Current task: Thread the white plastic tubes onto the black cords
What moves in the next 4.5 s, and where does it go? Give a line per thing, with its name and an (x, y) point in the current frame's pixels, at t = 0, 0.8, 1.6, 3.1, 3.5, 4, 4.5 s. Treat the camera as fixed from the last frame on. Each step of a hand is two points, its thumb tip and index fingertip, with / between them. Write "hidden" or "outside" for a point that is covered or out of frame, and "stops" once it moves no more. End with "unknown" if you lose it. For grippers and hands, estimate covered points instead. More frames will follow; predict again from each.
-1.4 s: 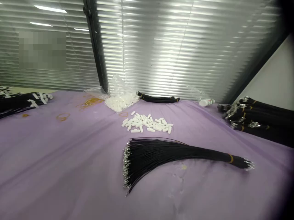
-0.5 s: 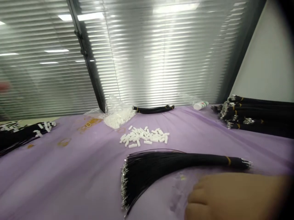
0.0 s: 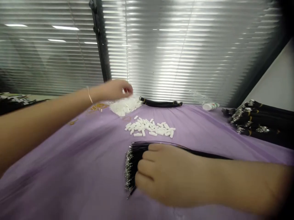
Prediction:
bundle of black cords with metal tips: (140, 153) (140, 153) (162, 156) (154, 160) stops
left hand: (133, 99)/(133, 98) (137, 136)/(142, 137) (139, 129)/(138, 124) (138, 144)/(134, 142) stops
right hand: (145, 183)/(147, 183) (160, 134)/(161, 133) (147, 146)/(147, 147) (148, 144)/(154, 150) (149, 144)/(156, 149) (148, 145)/(151, 149) (149, 143)/(153, 150)

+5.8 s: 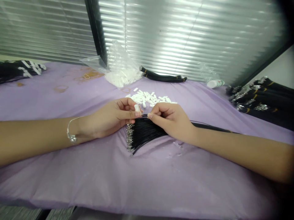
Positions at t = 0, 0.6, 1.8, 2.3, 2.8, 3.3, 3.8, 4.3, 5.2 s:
small white plastic tube: (137, 109) (137, 110) (134, 104) (135, 106) (136, 108) (136, 108) (137, 110) (137, 109) (135, 104)
bundle of black cords with metal tips: (155, 129) (155, 130) (145, 136) (154, 129) (154, 129) (154, 130) (154, 130) (151, 130) (148, 133)
left hand: (141, 115)/(137, 112) (141, 116)/(137, 113) (138, 108)/(135, 106) (138, 108)/(136, 107) (138, 110)/(138, 109) (140, 110)/(139, 109) (140, 111)/(138, 110) (141, 112)/(138, 111) (138, 105)/(135, 104)
right hand: (151, 116)/(154, 122) (149, 117)/(149, 121) (146, 129)/(145, 127) (152, 113)/(151, 114) (150, 113)/(151, 117) (151, 113)/(153, 118) (150, 115)/(152, 119) (148, 117)/(150, 121) (146, 120)/(144, 123)

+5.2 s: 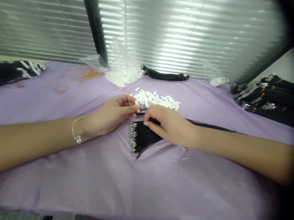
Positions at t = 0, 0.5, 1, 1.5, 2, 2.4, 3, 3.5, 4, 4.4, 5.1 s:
small white plastic tube: (137, 106) (138, 107) (140, 110) (140, 110) (141, 112) (141, 115) (141, 117) (140, 110) (140, 107) (141, 108) (142, 112)
bundle of black cords with metal tips: (152, 136) (157, 131) (159, 130) (160, 129) (159, 130) (159, 130) (158, 132) (157, 133) (154, 132) (143, 138) (160, 132)
left hand: (141, 107)/(138, 106) (141, 109)/(140, 108) (145, 113)/(142, 112) (143, 113)/(141, 112) (144, 114)/(142, 114) (143, 118)/(141, 116) (144, 121)/(143, 118) (143, 113)/(143, 113) (141, 108)/(141, 109) (142, 109)/(143, 108) (144, 113)/(144, 113)
right hand: (149, 123)/(147, 125) (151, 117)/(147, 118) (151, 106)/(152, 112) (151, 106)/(155, 113) (152, 109)/(156, 116) (150, 112)/(153, 118) (149, 115)/(153, 121) (152, 116)/(148, 107) (157, 122)/(154, 116) (147, 135)/(150, 137) (156, 110)/(156, 111)

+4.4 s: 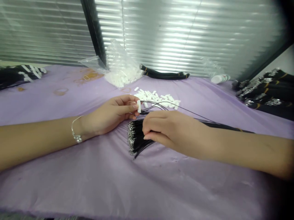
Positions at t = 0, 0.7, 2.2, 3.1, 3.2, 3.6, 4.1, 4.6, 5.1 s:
small white plastic tube: (139, 106) (140, 111) (141, 112) (140, 111) (140, 112) (140, 112) (140, 112) (141, 114) (142, 121)
bundle of black cords with metal tips: (142, 137) (159, 130) stops
left hand: (140, 107)/(141, 106) (142, 111)/(142, 111) (142, 112)/(142, 113) (142, 111)/(143, 114) (142, 112)/(143, 113) (142, 112)/(143, 114) (142, 112)/(142, 114) (144, 115)/(144, 115) (139, 129)/(148, 122)
right hand: (145, 134)/(148, 136) (154, 109)/(155, 109) (155, 108)/(158, 110) (153, 112)/(156, 113) (154, 110)/(157, 112) (154, 111)/(156, 113) (153, 110)/(154, 112) (151, 111)/(152, 114) (152, 112)/(152, 116)

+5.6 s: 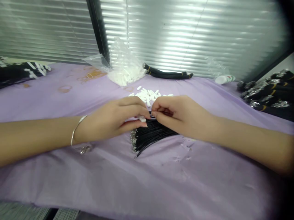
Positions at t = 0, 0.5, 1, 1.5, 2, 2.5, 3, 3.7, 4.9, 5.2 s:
small white plastic tube: (142, 119) (139, 103) (138, 105) (140, 112) (139, 109) (139, 111) (140, 112) stops
bundle of black cords with metal tips: (160, 130) (142, 132) (141, 132) (153, 136) (158, 130) (158, 131) (158, 132) (157, 131) (155, 134) (153, 135)
left hand: (144, 125)/(150, 120) (142, 107)/(142, 105) (142, 108)/(142, 106) (143, 117)/(146, 113) (142, 113)/(145, 108) (142, 115)/(147, 108) (142, 115)/(146, 109) (144, 117)/(143, 110) (143, 117)/(146, 111) (143, 116)/(145, 110)
right hand: (156, 115)/(154, 117) (150, 151)/(145, 153) (147, 145)/(149, 148) (150, 126)/(151, 131) (153, 114)/(156, 118) (153, 114)/(157, 118) (152, 116)/(155, 121) (151, 116)/(157, 122) (152, 120)/(152, 124) (151, 122)/(152, 124)

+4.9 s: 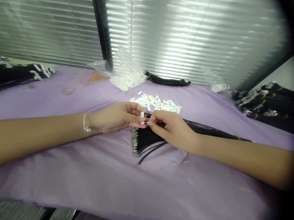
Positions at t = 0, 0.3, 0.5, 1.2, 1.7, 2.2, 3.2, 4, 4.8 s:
right hand: (152, 124)/(152, 128) (152, 126)/(153, 128) (152, 125)/(154, 127) (153, 126)/(156, 130) (153, 126)/(144, 114) (153, 127)/(143, 122) (154, 124)/(155, 128) (152, 126)/(150, 129) (155, 125)/(155, 127)

